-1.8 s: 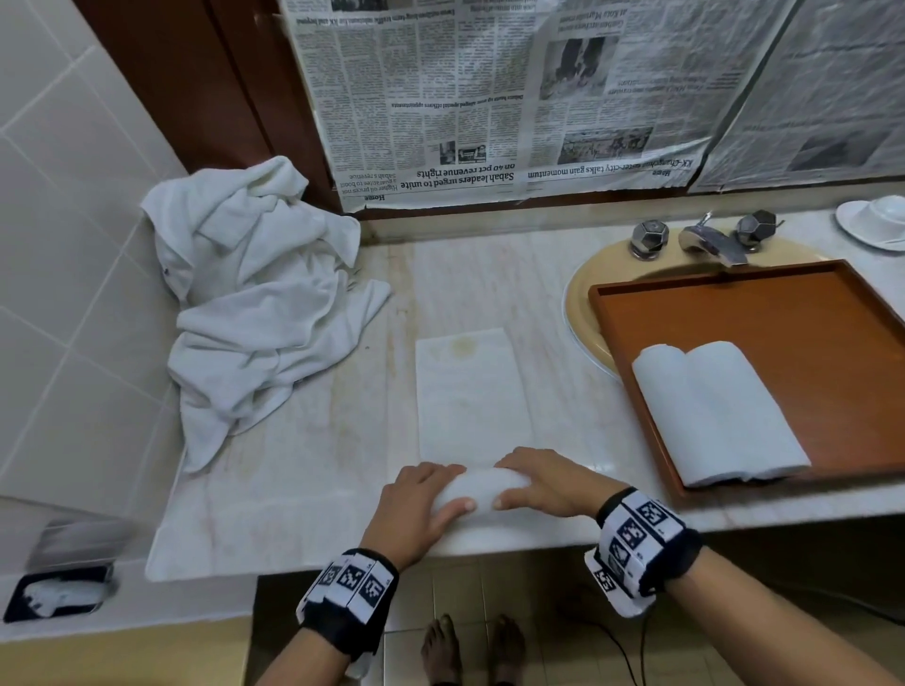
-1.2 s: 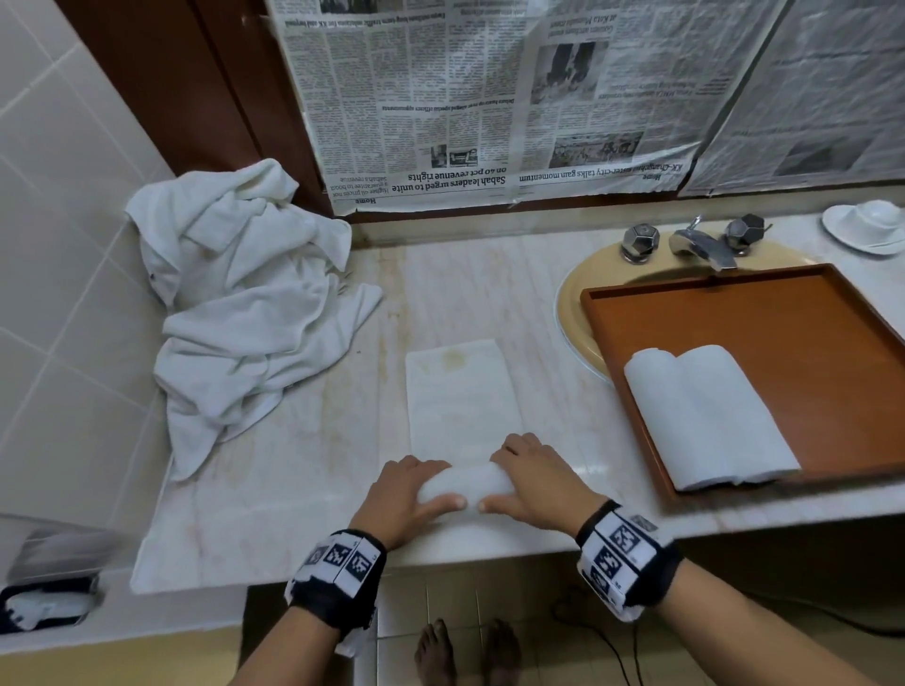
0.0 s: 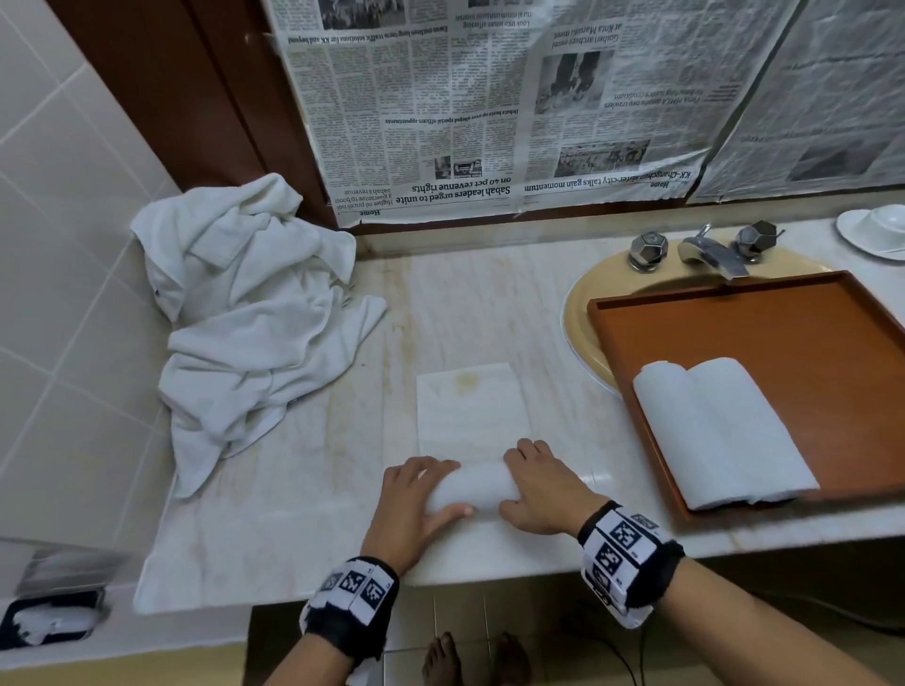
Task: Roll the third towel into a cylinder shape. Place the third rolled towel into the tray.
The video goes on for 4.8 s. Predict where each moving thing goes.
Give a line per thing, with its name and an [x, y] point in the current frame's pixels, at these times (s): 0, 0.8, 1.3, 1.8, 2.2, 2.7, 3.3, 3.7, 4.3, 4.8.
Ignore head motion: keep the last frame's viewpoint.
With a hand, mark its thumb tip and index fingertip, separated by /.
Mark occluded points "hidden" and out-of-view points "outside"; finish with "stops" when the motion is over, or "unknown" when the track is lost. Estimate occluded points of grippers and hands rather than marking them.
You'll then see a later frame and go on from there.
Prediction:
white hand towel with a yellowish stain: [474, 460] [474, 476] [478, 485] [474, 488] [475, 480] [472, 466] [510, 508] [648, 470] [738, 421] [730, 429]
left hand: [472, 504]/[458, 466] [478, 505]/[462, 476] [472, 486]/[465, 480] [473, 508]/[460, 476] [469, 494]/[455, 457] [445, 433]/[426, 437] [502, 480]/[479, 461] [696, 429]/[657, 404] [785, 472]/[716, 400] [788, 467]/[716, 396]
right hand: [503, 500]/[507, 463] [499, 526]/[498, 473] [484, 519]/[493, 469] [480, 513]/[498, 469] [480, 508]/[494, 458] [472, 491]/[503, 459] [493, 536]/[514, 475] [707, 502]/[741, 432] [842, 412]/[824, 390] [823, 421]/[809, 413]

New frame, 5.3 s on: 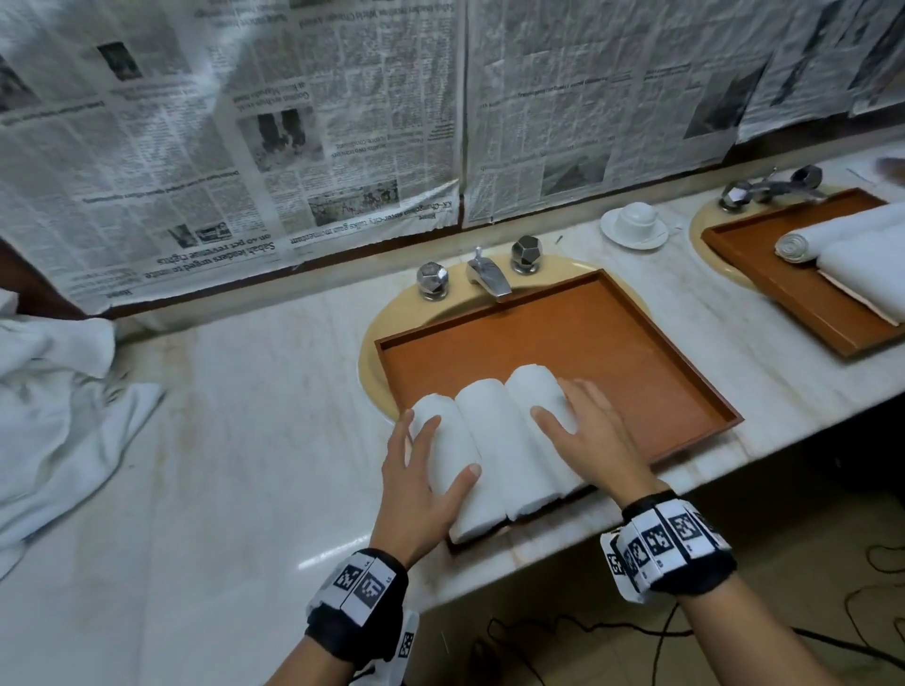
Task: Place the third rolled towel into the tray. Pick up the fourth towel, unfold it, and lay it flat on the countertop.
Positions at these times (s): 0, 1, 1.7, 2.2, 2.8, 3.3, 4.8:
white hand towel with a yellowish stain: [546, 421] [574, 409] stops
white hand towel with a small label: outside outside outside outside outside [136, 528] [169, 539]
left hand: [474, 466]/[438, 416] outside outside outside outside [24, 512]/[0, 479] [92, 564]/[102, 550]
right hand: [537, 408]/[556, 379] outside/[67, 438] outside outside outside [195, 598]/[211, 545] [216, 513]/[211, 508]

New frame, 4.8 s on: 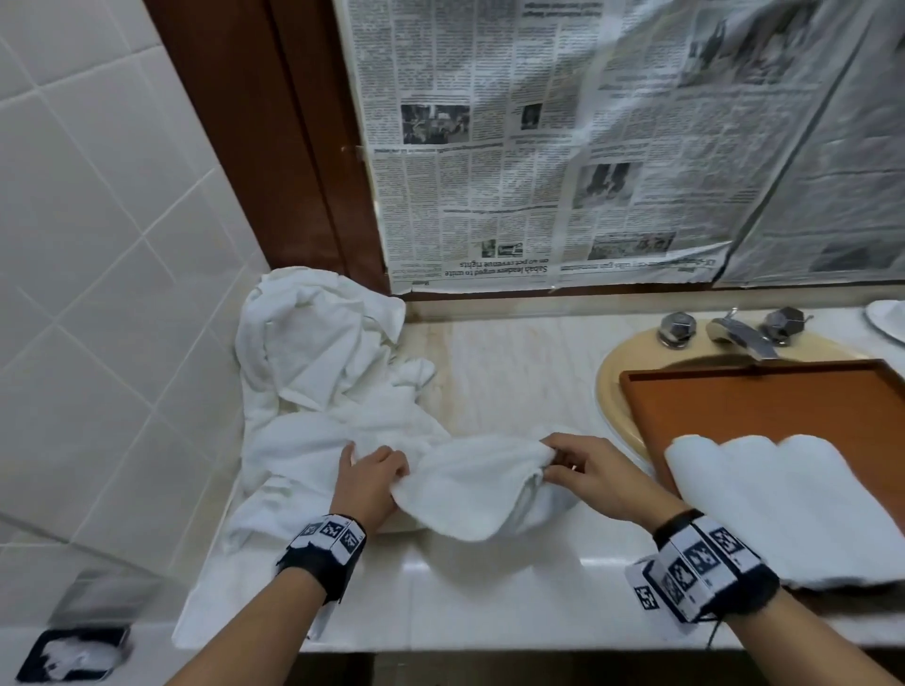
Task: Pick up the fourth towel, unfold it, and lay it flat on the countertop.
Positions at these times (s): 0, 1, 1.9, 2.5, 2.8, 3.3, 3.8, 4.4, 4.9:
white hand towel with a small label: [474, 485] [530, 583] [484, 596] [483, 567] [479, 549] [458, 517] [459, 527] [483, 545] outside
crumpled white towel: [304, 453] [304, 453] [304, 453] [304, 453] [374, 465] [308, 433] [327, 455] [329, 483] [329, 483]
left hand: [398, 485]/[402, 477] [436, 577]/[441, 564] [466, 607]/[471, 581] [433, 536]/[433, 506] [401, 497]/[405, 461] [322, 455]/[320, 426] [337, 480]/[331, 447] [465, 552]/[468, 538] outside
right hand: [543, 475]/[535, 470] [606, 544]/[597, 525] [520, 581]/[501, 538] [514, 549]/[510, 512] [514, 534]/[510, 503] [494, 513]/[493, 486] [501, 525]/[507, 475] [526, 564]/[536, 569] outside

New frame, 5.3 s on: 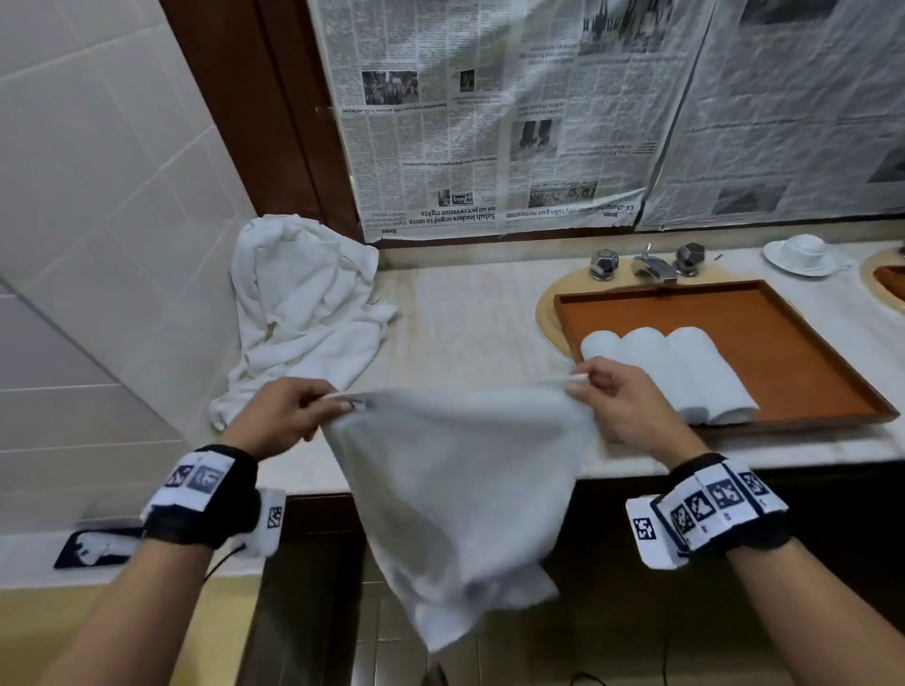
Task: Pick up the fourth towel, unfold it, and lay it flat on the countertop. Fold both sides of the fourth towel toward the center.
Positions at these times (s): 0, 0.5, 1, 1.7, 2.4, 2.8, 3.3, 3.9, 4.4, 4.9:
white hand towel with a small label: [460, 488] [448, 420] [444, 388] [460, 350] [464, 342] [473, 358] [473, 354] [448, 323] [436, 319] [434, 322]
left hand: [350, 406]/[338, 421] [333, 333]/[333, 338] [350, 277]/[347, 278] [383, 282]/[392, 278] [450, 285]/[448, 280] [519, 285]/[511, 285] [522, 289]/[515, 292] [454, 264]/[457, 271] [408, 290]/[408, 299] [397, 296]/[394, 302]
right hand: [569, 387]/[570, 386] [551, 314]/[554, 315] [527, 261]/[534, 266] [518, 271]/[516, 270] [524, 295]/[525, 291] [536, 333]/[537, 338] [533, 338]/[538, 341] [477, 303]/[478, 304] [426, 333]/[429, 337] [415, 332]/[419, 334]

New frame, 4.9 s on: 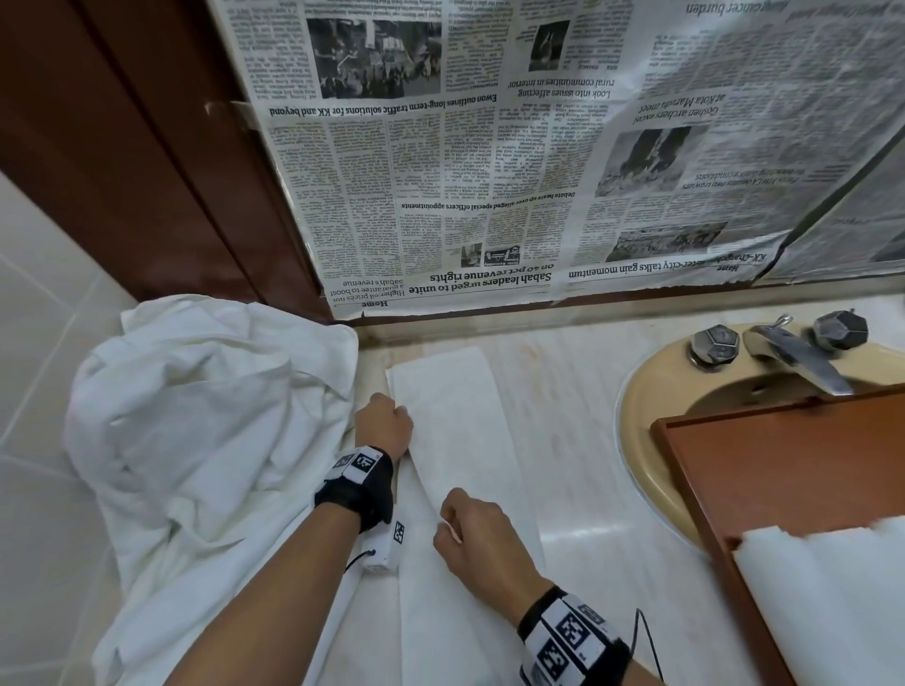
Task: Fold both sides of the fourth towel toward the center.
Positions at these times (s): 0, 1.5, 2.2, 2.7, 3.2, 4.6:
white hand towel with a small label: [464, 474] [488, 585] [468, 617] [470, 615] [515, 582] [539, 624]
left hand: [395, 409]/[388, 414] [438, 479]/[427, 495] [430, 554]/[411, 576] [404, 544]/[402, 536] [457, 518]/[438, 503] [479, 610]/[465, 598]
right hand: [441, 523]/[449, 526] [500, 673]/[504, 665] outside/[410, 671] outside/[452, 671] [515, 645]/[538, 633] outside

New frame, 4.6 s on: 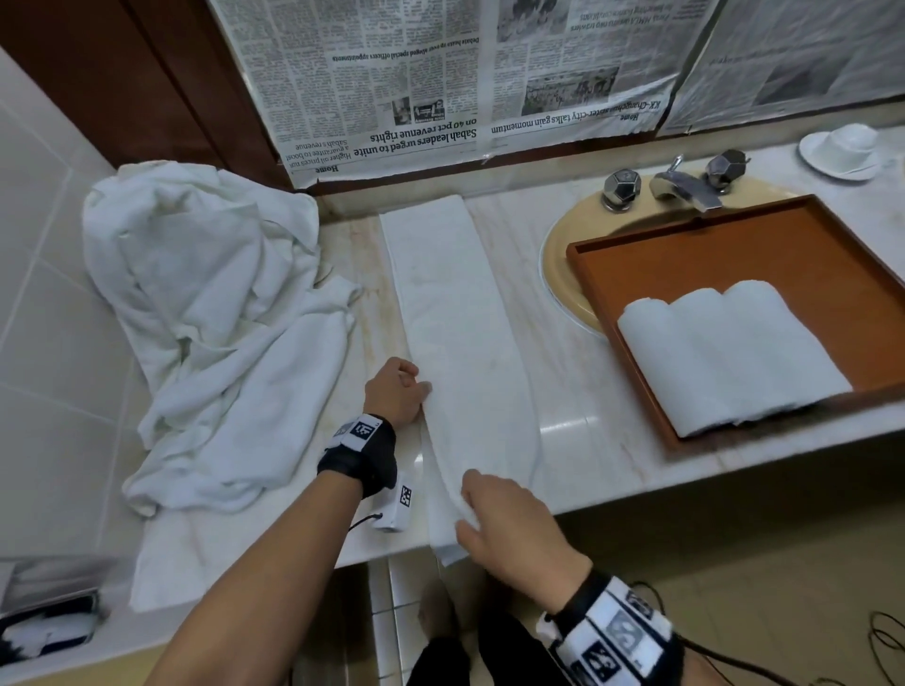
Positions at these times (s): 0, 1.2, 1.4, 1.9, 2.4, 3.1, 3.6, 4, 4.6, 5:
white hand towel with a small label: [467, 368] [468, 389] [467, 386] [463, 372] [461, 377] [461, 378] [454, 383] [458, 378] [463, 382] [461, 386]
left hand: [428, 382]/[417, 376] [438, 425]/[422, 395] [433, 385]/[416, 360] [448, 436]/[418, 418] [469, 463]/[421, 420] [455, 474]/[435, 445] [423, 499]/[410, 466] [514, 466]/[513, 453] [490, 469]/[488, 442] [455, 493]/[426, 455]
right hand: [456, 514]/[465, 501] [521, 430]/[535, 435] [513, 382]/[527, 384] [522, 437]/[535, 444] [512, 455]/[530, 462] [521, 528]/[538, 477] [533, 553]/[530, 540] [537, 556]/[539, 549] [538, 575]/[547, 564] [526, 482]/[525, 453]

